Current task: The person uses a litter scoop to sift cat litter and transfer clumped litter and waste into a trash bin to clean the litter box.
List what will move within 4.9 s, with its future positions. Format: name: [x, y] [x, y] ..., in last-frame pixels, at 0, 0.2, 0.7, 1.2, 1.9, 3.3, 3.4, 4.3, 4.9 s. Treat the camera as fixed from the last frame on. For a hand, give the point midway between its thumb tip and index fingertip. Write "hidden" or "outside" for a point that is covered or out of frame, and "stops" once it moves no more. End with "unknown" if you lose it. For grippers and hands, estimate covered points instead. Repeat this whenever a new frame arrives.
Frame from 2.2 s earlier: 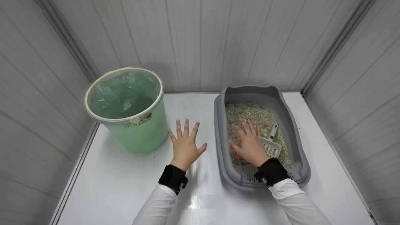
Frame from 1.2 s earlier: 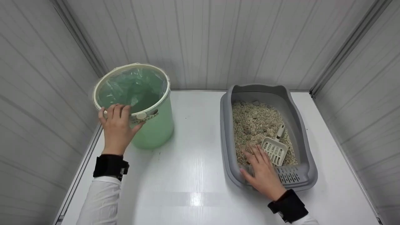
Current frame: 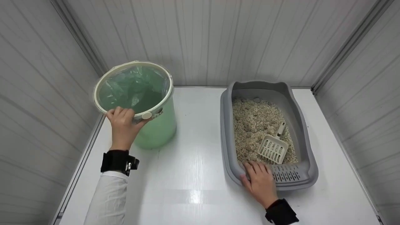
green trash bin with plastic liner: [137, 104] [139, 105] [148, 110] [158, 115] [176, 123] [186, 127] stops
left hand: [140, 119] [144, 121] [153, 128] [164, 136] [181, 149] [193, 153] stops
right hand: [241, 167] [241, 167] [241, 167] [241, 167] [242, 167] [264, 133] [268, 127] [274, 126] [273, 131]

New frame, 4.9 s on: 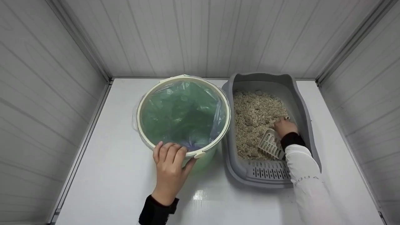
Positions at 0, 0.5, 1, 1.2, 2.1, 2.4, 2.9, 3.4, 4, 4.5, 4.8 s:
cream slotted litter scoop: [273, 140] [264, 133] [257, 124] [259, 124] [279, 135] [286, 139] [289, 151] [278, 150] [262, 133] [255, 126] [255, 122]
left hand: [190, 153] [190, 152] [190, 153] [190, 153] [193, 153] [218, 182] [231, 168] [234, 160] stops
right hand: [275, 126] [272, 120] [273, 124] [274, 125] [297, 138] [305, 142] [304, 153] [289, 155] unknown

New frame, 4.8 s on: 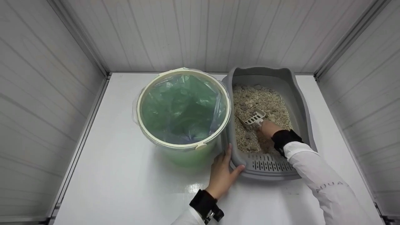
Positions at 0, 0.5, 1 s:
cream slotted litter scoop: [254, 116] [255, 104] [259, 105]

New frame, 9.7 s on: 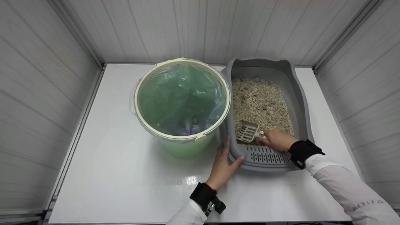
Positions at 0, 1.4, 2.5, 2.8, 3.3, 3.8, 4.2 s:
cream slotted litter scoop: [251, 133] [262, 104] [263, 105] [264, 103] [265, 103] [267, 92] [265, 77]
right hand: [260, 139] [272, 123] [276, 121] [274, 120] [277, 121] [280, 106] [282, 95]

